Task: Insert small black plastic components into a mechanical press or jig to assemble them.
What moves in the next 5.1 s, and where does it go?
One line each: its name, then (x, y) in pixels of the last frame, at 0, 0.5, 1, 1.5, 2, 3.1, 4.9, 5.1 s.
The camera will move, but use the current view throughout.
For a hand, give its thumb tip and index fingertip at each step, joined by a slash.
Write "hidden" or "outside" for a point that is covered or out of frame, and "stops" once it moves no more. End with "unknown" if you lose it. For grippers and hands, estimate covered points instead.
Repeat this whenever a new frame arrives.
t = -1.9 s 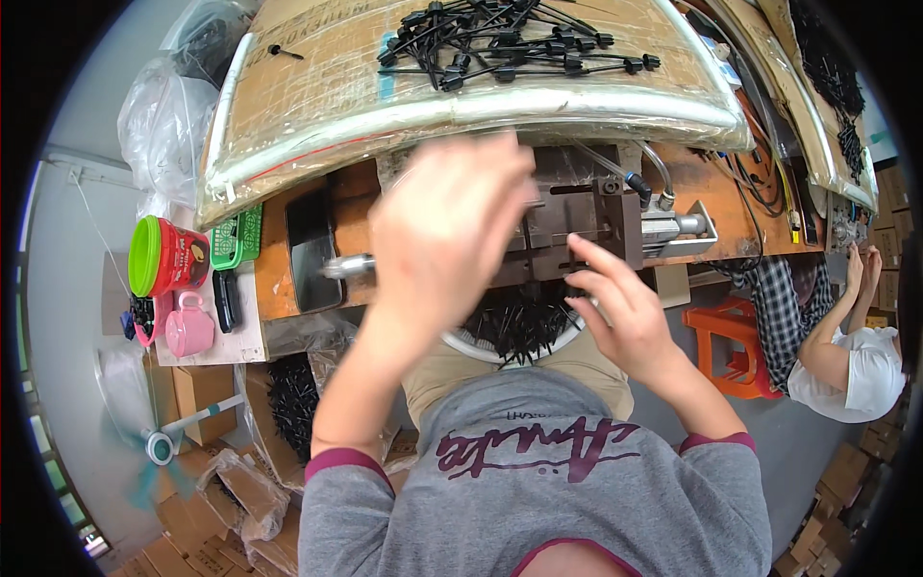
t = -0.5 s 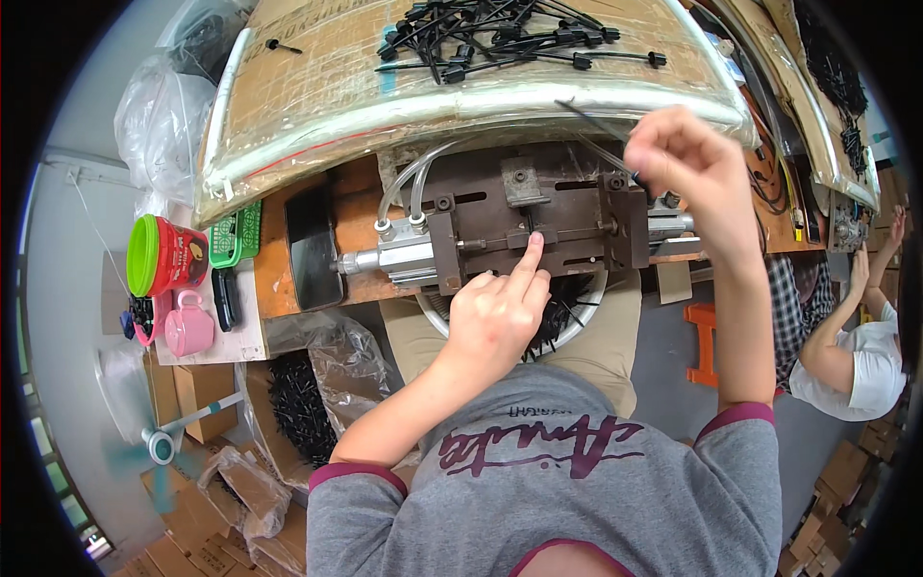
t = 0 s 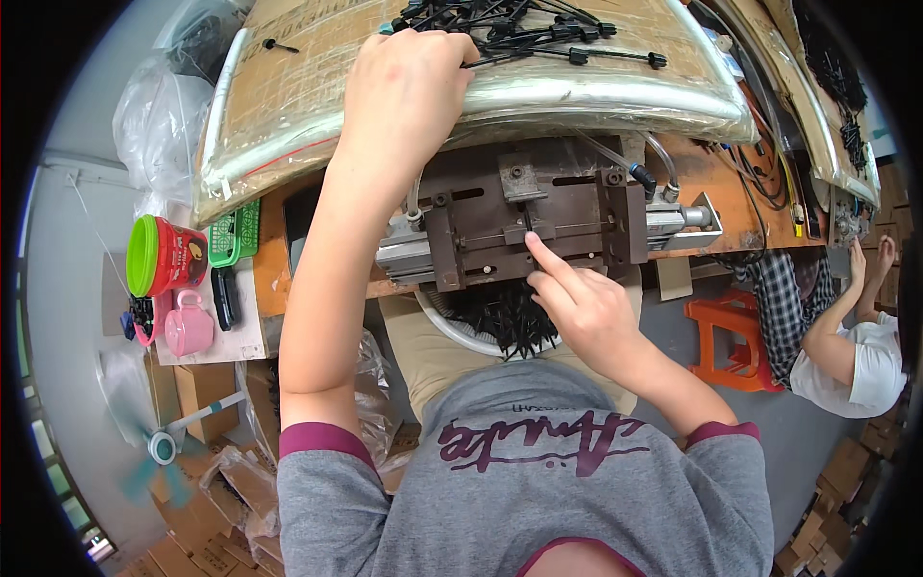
black plastic pin with cap: (526, 221) (529, 245) hidden hidden hidden hidden hidden hidden
black plastic pin with cap: (490, 61) (472, 116) (530, 220) hidden hidden hidden hidden hidden
bunch of black plastic pins: hidden (540, 43) (551, 45) (587, 131) (632, 192) (630, 239) (644, 204) (544, 179)
left hand: (463, 69)/(463, 50) (478, 138)/(474, 125) (533, 297)/(532, 278) (556, 240)/(543, 182) (533, 303)/(531, 280) (537, 296)/(535, 273) (544, 300)/(546, 264) (550, 271)/(555, 236)
right hand: (544, 300)/(544, 286) (558, 132)/(565, 107) (564, 41)/(558, 30) (582, 104)/(569, 122) (625, 170)/(610, 190) (612, 200)/(608, 227) (632, 182)/(609, 200) (541, 185)/(533, 217)

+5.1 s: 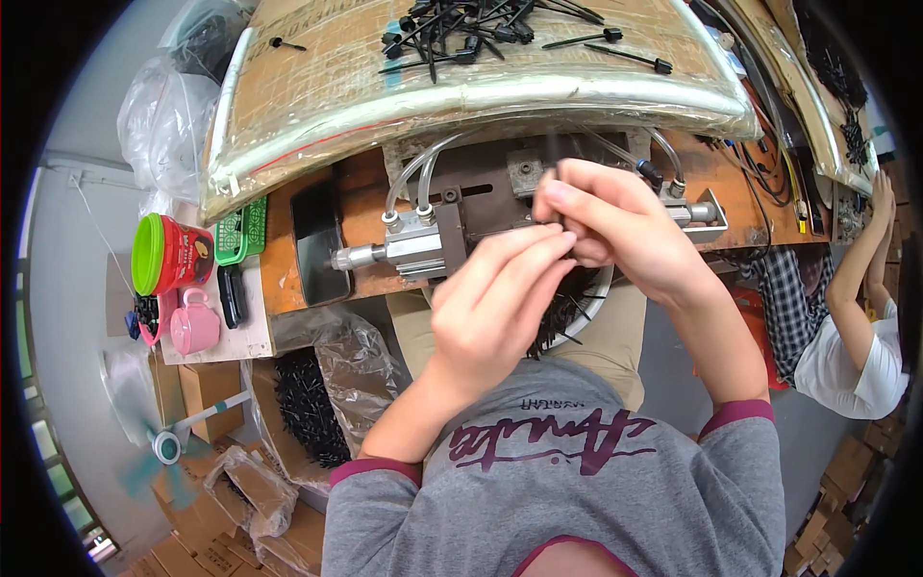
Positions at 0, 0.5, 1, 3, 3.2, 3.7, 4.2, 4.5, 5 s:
bunch of black plastic pins: (555, 173) (523, 224) (537, 214) hidden hidden hidden hidden hidden hidden
bunch of black plastic pins: (440, 40) (439, 51) (516, 21) (637, 252) (632, 237) (534, 234) (537, 226) hidden hidden
black plastic pin with cap: hidden hidden hidden (484, 54) (484, 54) (483, 48) (488, 92) (544, 210) (537, 212)
bunch of black plastic pins: hidden hidden hidden hidden hidden hidden (513, 34) (477, 25) (547, 36)
left hand: (560, 265)/(566, 229) (540, 301)/(541, 277) (547, 290)/(547, 266) (548, 299)/(547, 273) (547, 289)/(546, 265) (497, 66)/(499, 41) (501, 142)/(491, 106) (549, 300)/(550, 272) (548, 291)/(546, 267)
right hand: (552, 180)/(544, 211) (407, 44)/(415, 22) outside (589, 273)/(610, 201) (606, 271)/(625, 204) (567, 302)/(564, 284) (549, 246)/(554, 215) (473, 8)/outside (530, 23)/(553, 16)

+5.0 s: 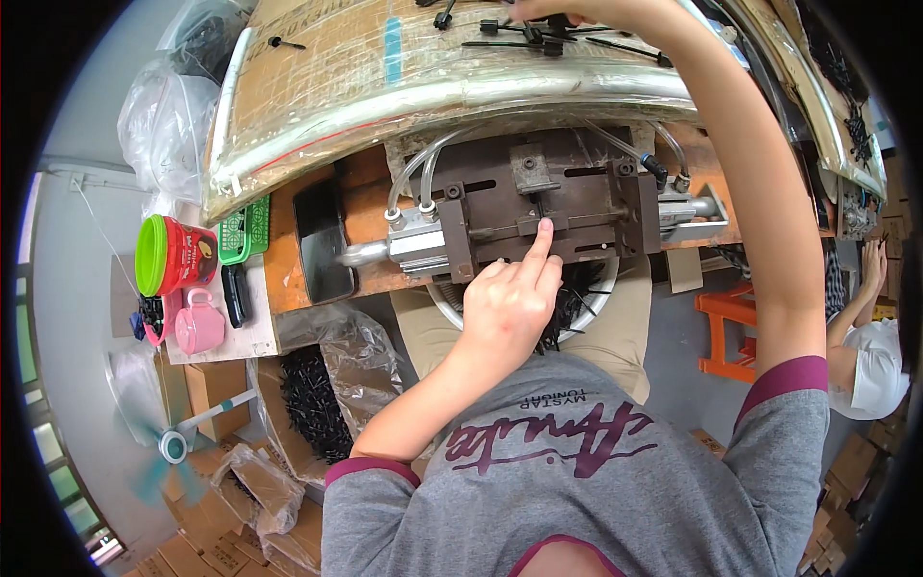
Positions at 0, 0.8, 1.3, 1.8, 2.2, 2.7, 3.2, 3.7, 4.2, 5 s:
bunch of black plastic pins: (548, 29) (678, 148) (612, 268) (628, 265) (601, 284) (637, 267) (604, 271) (629, 214) (538, 212) hidden
black plastic pin with cap: hidden hidden hidden hidden hidden hidden (578, 287) (540, 212) hidden hidden
black plastic pin with cap: (515, 45) (515, 45) (515, 45) (515, 45) (515, 45) (515, 45) (515, 45) (515, 45) (534, 45) (542, 215)
left hand: (553, 287)/(551, 263) (549, 302)/(547, 274) (557, 288)/(557, 260) (554, 292)/(551, 272) (576, 302)/(576, 270) (544, 292)/(548, 267) (576, 321)/(581, 284) (550, 286)/(549, 260) (537, 50)/(499, 35) (544, 297)/(548, 273)
right hand: (531, 16)/(553, 9) (639, 151)/(627, 131) (613, 264)/(601, 224) (613, 237)/(601, 194) (603, 264)/(595, 233) (613, 240)/(604, 199) (601, 257)/(592, 227) (602, 261)/(617, 228) (560, 288)/(555, 274) (526, 36)/(529, 3)

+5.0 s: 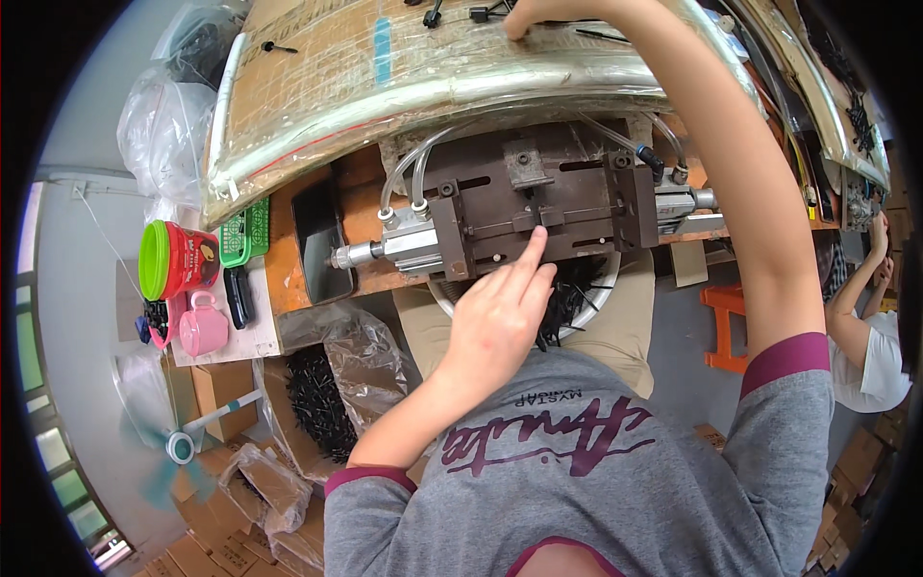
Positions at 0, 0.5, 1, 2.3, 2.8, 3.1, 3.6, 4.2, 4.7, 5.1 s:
bunch of black plastic pins: (498, 12) (558, 21) (545, 3) (624, 16) (637, 232) (655, 177) (653, 218) (593, 295) (639, 254) (643, 252)
black plastic pin with cap: hidden hidden (514, 28) (537, 208) hidden hidden hidden hidden hidden hidden
black plastic pin with cap: hidden hidden hidden hidden (567, 203) (518, 223) (538, 212) hidden hidden hidden
black plastic pin with cap: hidden hidden hidden hidden hidden hidden hidden (554, 248) (538, 209) (543, 238)
left hand: (542, 293)/(545, 268) (550, 285)/(547, 261) (526, 37)/(503, 9) (549, 282)/(547, 259) (533, 200)/(548, 163) (516, 269)/(512, 213) (553, 285)/(550, 262) (577, 294)/(575, 254) (546, 283)/(546, 260) (577, 341)/(590, 295)
right hand: (517, 31)/outside (523, 6)/(530, 3) outside (590, 20)/(587, 7) (665, 250)/(644, 216) (653, 182)/(645, 159) (635, 227)/(651, 196) (597, 295)/(584, 265) (627, 252)/(623, 234) (616, 256)/(605, 242)

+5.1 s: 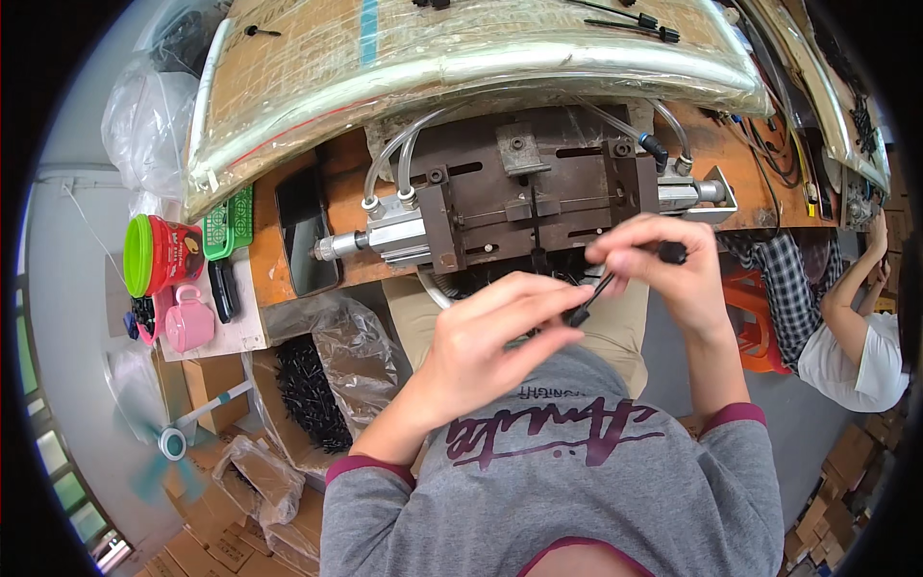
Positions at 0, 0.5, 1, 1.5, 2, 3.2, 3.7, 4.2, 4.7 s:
bunch of black plastic pins: (646, 252) (672, 206) (533, 222) (541, 221) hidden hidden hidden hidden hidden
black plastic pin with cap: (591, 297) (527, 195) hidden hidden hidden hidden hidden hidden hidden
black plastic pin with cap: hidden outside outside (514, 91) (528, 197) hidden hidden hidden hidden
pair of black plastic pins: (632, 23) (632, 23) (632, 23) (632, 23) (609, 25) (612, 208) (526, 194) hidden hidden
black plastic pin with cap: hidden hidden hidden (455, 2) (455, 2) (455, 2) outside (529, 165) (528, 195)
left hand: (570, 340)/(586, 293) (541, 275)/(538, 253) outside (528, 166)/(522, 124) (537, 274)/(538, 250) (543, 278)/(539, 253) (449, 11)/outside (529, 236)/(536, 198) (535, 277)/(537, 256)
right hand: (614, 251)/(602, 236) (675, 247)/(659, 184) (560, 288)/(561, 275) (582, 178)/(589, 155) (638, 39)/(617, 22) (602, 254)/(608, 221) (550, 279)/(550, 266) outside outside

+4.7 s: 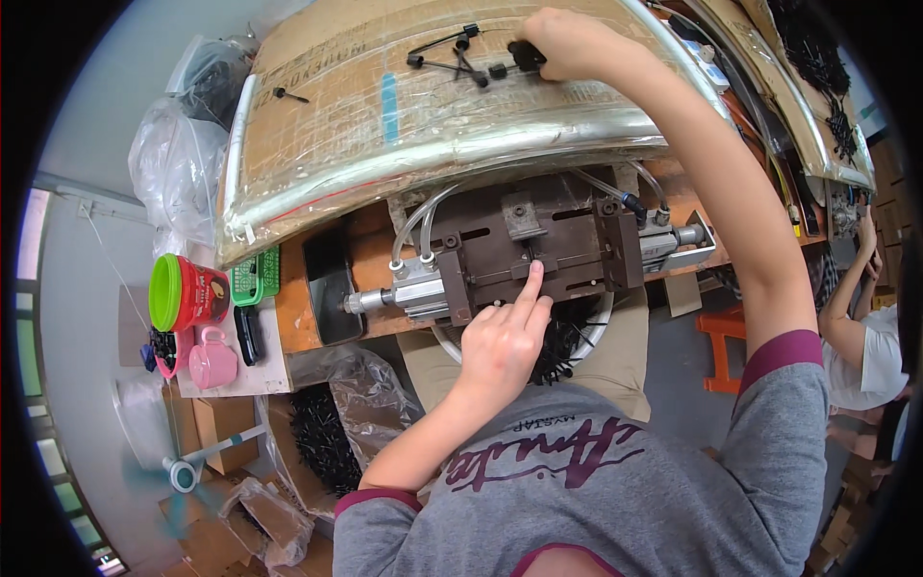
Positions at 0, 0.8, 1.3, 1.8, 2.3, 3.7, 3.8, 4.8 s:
bunch of black plastic pins: (525, 56) (608, 254) (594, 318) (605, 298) (574, 323) (612, 274) (609, 274) (539, 284)
black plastic pin with cap: (469, 68) (469, 68) (469, 68) (469, 68) (469, 68) (469, 68) (469, 68) (442, 89)
left hand: (539, 325)/(540, 306) (539, 333)/(541, 312) (567, 334)/(565, 298) (541, 325)/(540, 305) (555, 335)/(551, 307) (541, 328)/(541, 302) (540, 329)/(540, 303) (473, 120)/(450, 92)
right hand: (544, 68)/(535, 50) (605, 259)/(585, 223) (588, 310)/(577, 284) (598, 289)/(595, 269) (583, 306)/(572, 277) (590, 304)/(602, 263) (588, 305)/(602, 269) (592, 91)/(602, 60)

